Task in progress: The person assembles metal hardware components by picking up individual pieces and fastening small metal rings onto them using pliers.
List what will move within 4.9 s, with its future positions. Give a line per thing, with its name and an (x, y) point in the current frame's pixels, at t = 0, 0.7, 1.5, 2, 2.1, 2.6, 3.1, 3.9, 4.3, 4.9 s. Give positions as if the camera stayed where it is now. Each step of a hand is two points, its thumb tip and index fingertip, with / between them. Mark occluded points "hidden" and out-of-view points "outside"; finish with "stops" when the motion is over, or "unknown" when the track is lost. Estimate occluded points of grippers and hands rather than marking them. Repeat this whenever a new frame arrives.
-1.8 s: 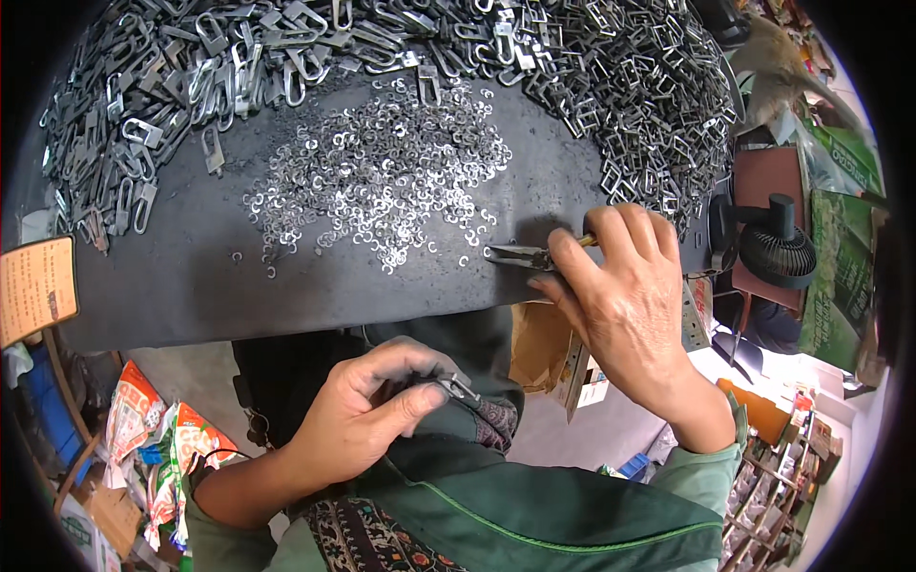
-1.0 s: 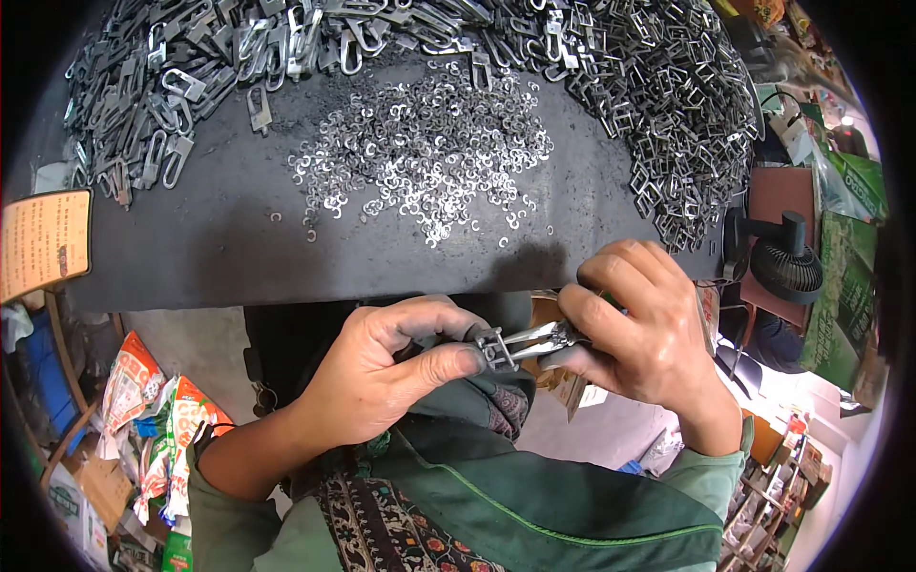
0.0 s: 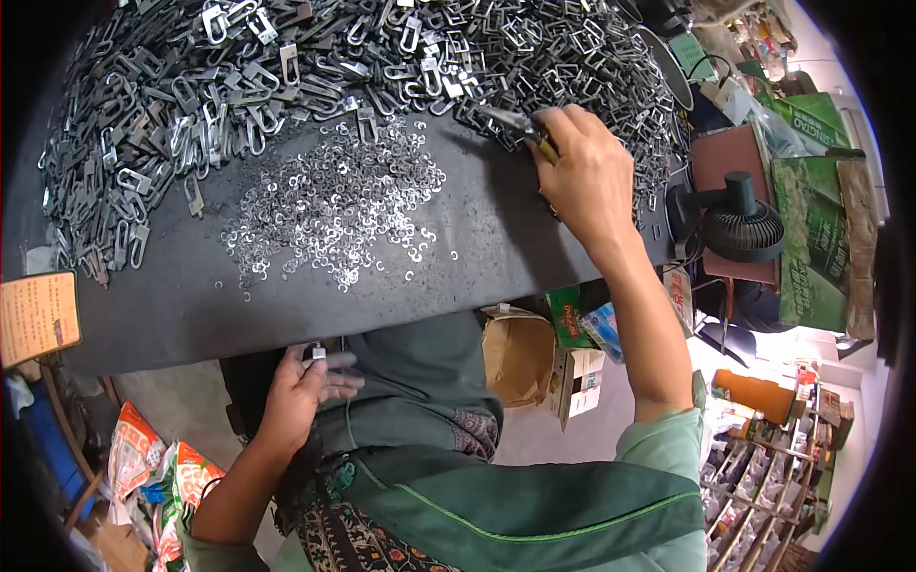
yellow-handled needle-nose pliers: (524, 129) (525, 143) (493, 332) (469, 360) (467, 360) (438, 407) (482, 215) (476, 290) (457, 314) (410, 365)
flat metal hook piece: (315, 355) (372, 371) (426, 357) (417, 371) (416, 373) (398, 402) (380, 404) (381, 356) (385, 345) hidden
rectangular metal buckle loop: hidden hidden (451, 333) (442, 373) (439, 375) (425, 398) (402, 411) (403, 358) (408, 346) (351, 366)
small C-shaped metal ring: hidden hidden hidden hidden hidden hidden (433, 234) (420, 321) (406, 342) hidden
left hand: (319, 357)/(325, 332) (370, 380)/(384, 372) (420, 370)/(430, 358) (417, 377)/(431, 372) (420, 382)/(431, 379) (401, 409)/(415, 402) (381, 412)/(397, 400) (390, 365)/(400, 352) (389, 356)/(399, 338) (247, 155)/(210, 123)
right hand: (545, 143)/(548, 132) (546, 143)/(544, 129) (473, 344)/(472, 332) (463, 369)/(467, 351) (462, 375)/(467, 358) (440, 408)/(446, 389) (498, 223)/(496, 191) (496, 299)/(498, 242) (477, 332)/(477, 273) (420, 389)/(421, 359)

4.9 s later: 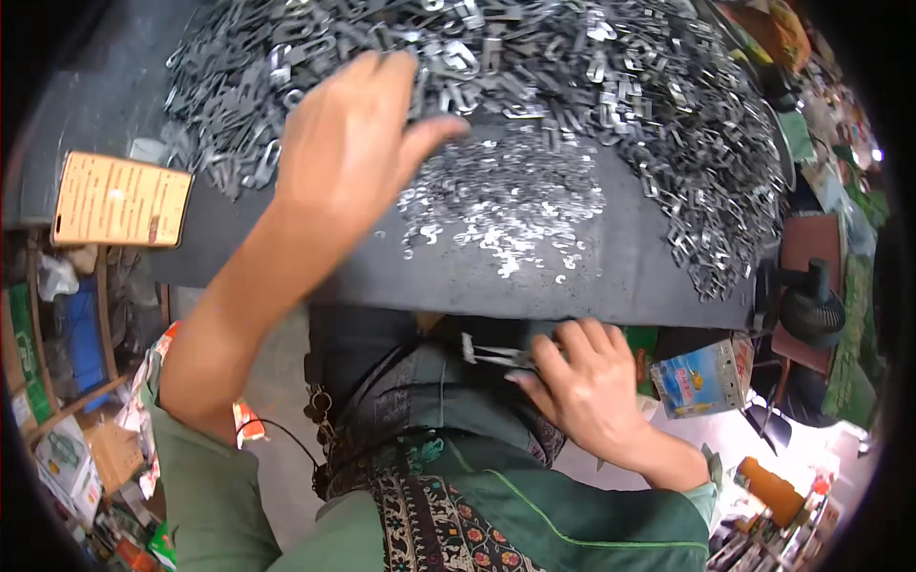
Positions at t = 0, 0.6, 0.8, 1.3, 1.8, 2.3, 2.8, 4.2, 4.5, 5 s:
yellow-handled needle-nose pliers: (524, 359) (641, 183) (658, 227) (656, 273) (651, 275) (643, 318) (568, 365) (606, 278) (597, 277) (590, 277)
flat metal hook piece: hidden hidden hidden hidden hidden (394, 284) (516, 371) (497, 380) stops
rectangular metal buckle loop: hidden hidden hidden hidden hidden hidden (538, 362) (521, 383) (524, 393) (523, 385)
left hand: (432, 127)/(403, 84) (378, 122)/(371, 103) (381, 120)/(382, 98) (384, 114)/(388, 81) (374, 141)/(381, 109) (375, 282)/(392, 257) (513, 380)/(518, 378) (506, 392)/(521, 380) stops
right hand: (524, 384)/(538, 355) (641, 199)/(660, 203) (658, 236)/(670, 227) (659, 284)/(665, 267) (657, 289)/(662, 269) (627, 325)/(629, 312) (545, 370)/(550, 357) (606, 300)/(628, 285) (600, 297)/(620, 280) (591, 298)/(614, 284)

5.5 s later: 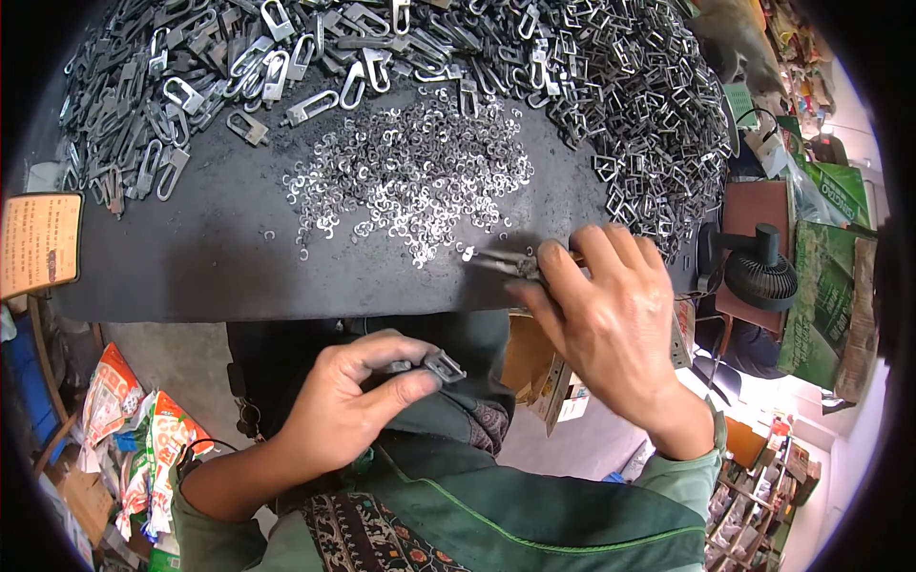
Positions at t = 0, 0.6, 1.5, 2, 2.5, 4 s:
yellow-handled needle-nose pliers: (524, 266) (530, 348) (609, 143) (591, 231) (545, 350) (533, 280)
flat metal hook piece: (421, 365) (445, 364) hidden hidden hidden hidden
rectangular metal buckle loop: (445, 366) (470, 369) hidden hidden hidden hidden
small C-shaped metal ring: (468, 255) (467, 366) hidden hidden hidden hidden
flat metal hook piece: (398, 368) (415, 363) (382, 344) (447, 371) (489, 359) (426, 377)
rectangular metal buckle loop: hidden hidden hidden (586, 211) (507, 343) (452, 375)
left hand: (437, 382)/(447, 363) (455, 380)/(461, 367) (379, 349)/(390, 344) (445, 374)/(456, 369) (481, 369)/(491, 357) (439, 394)/(443, 374)
right hand: (537, 286)/(564, 268) (532, 367)/(552, 320) (608, 154)/(622, 150) (596, 245)/(609, 228) (516, 357)/(529, 345) (539, 307)/(561, 276)

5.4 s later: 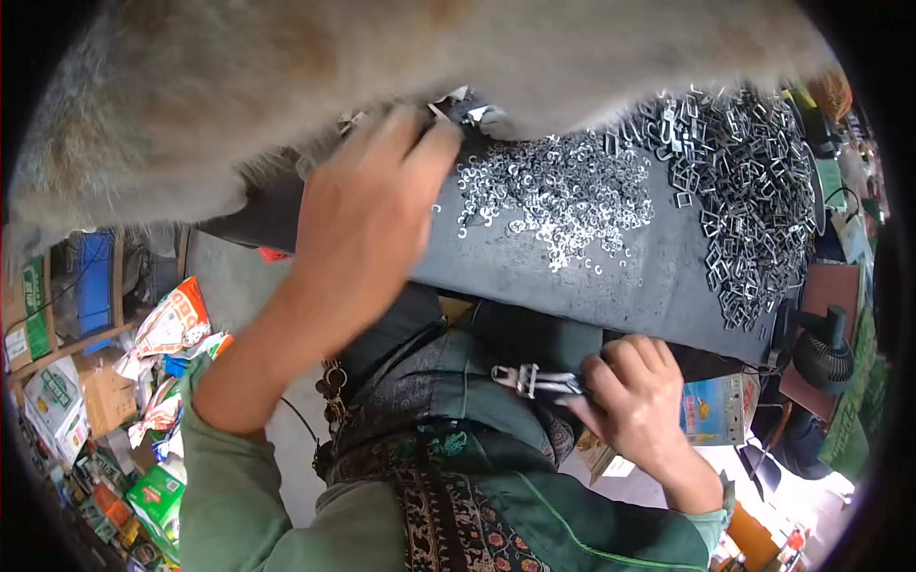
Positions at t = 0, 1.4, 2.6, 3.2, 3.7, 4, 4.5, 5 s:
yellow-handled needle-nose pliers: (575, 386) (647, 350) (592, 390) (625, 270) (607, 346) (604, 346) (596, 409) (670, 292)
flat metal hook piece: hidden (576, 355) (539, 385) (509, 366) (527, 347) (530, 348) hidden hidden
rectangular metal buckle loop: hidden (606, 350) (560, 392) (535, 373) (547, 353) (549, 355) hidden hidden
small C-shaped metal ring: hidden hidden hidden (579, 262) (548, 352) (547, 354) hidden hidden
left hand: (432, 166)/(445, 138) (570, 350)/(577, 353) (540, 388)/(559, 372) (519, 382)/(526, 366) (528, 356)/(531, 354) (530, 358)/(536, 353) (489, 318)/(494, 302) (509, 63)/(507, 48)
right hand: (573, 399)/(593, 369) (600, 370)/(613, 359) (573, 399)/(585, 388) (627, 292)/(649, 271) (605, 366)/(631, 327) (602, 367)/(624, 328) (580, 411)/(614, 375) (660, 295)/(676, 280)

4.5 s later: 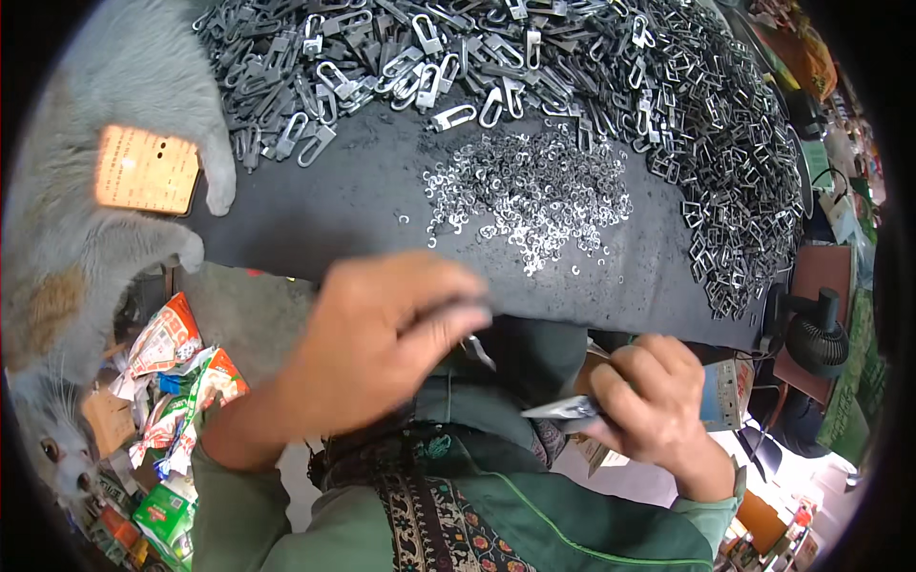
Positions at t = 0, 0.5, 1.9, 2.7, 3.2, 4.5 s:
yellow-handled needle-nose pliers: (584, 409) (656, 286) (613, 362) (613, 289) (615, 260) (594, 365)
flat metal hook piece: hidden hidden (561, 363) (525, 382) (503, 384) (514, 367)
rectangular metal buckle loop: hidden hidden (583, 361) (552, 383) (526, 392) (542, 371)
left hand: (470, 325)/(475, 309) (482, 63)/(481, 48) (558, 364)/(565, 368) (529, 396)/(541, 383) (506, 396)/(514, 384) (512, 377)/(514, 354)
right hand: (569, 412)/(601, 374) (646, 290)/(662, 274) (592, 367)/(601, 356) (613, 318)/(641, 286) (626, 275)/(637, 244) (587, 379)/(611, 333)

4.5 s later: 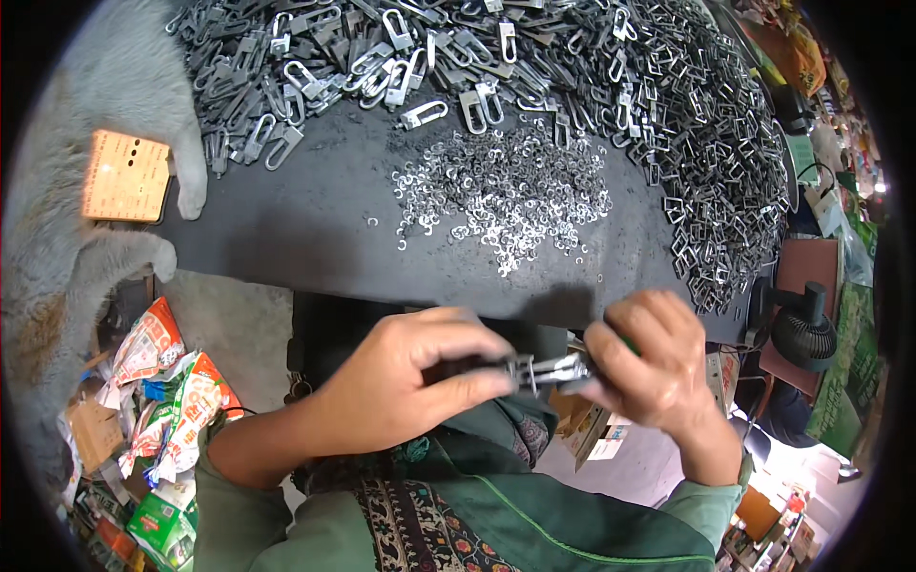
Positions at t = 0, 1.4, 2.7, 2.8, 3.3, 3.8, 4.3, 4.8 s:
yellow-handled needle-nose pliers: (578, 368) (592, 353) (620, 276) (617, 274) (613, 283) (584, 360) (594, 364) (686, 213)
flat metal hook piece: hidden (526, 369) (497, 377) (498, 374) (508, 365) (514, 359) (521, 360) hidden
rectangular metal buckle loop: hidden (557, 348) (521, 384) (521, 380) (530, 374) (535, 365) (540, 369) hidden
left hand: (495, 381)/(497, 358) (520, 382)/(522, 370) (503, 392)/(518, 380) (504, 389)/(514, 382) (518, 380)/(522, 369) (522, 369)/(521, 365) (520, 371)/(530, 363) (417, 336)/(433, 323)
right hand: (571, 382)/(596, 336) (554, 362)/(568, 354) (615, 299)/(636, 269) (614, 296)/(633, 265) (612, 305)/(641, 289) (578, 382)/(603, 342) (585, 380)/(611, 338) (690, 233)/(696, 222)

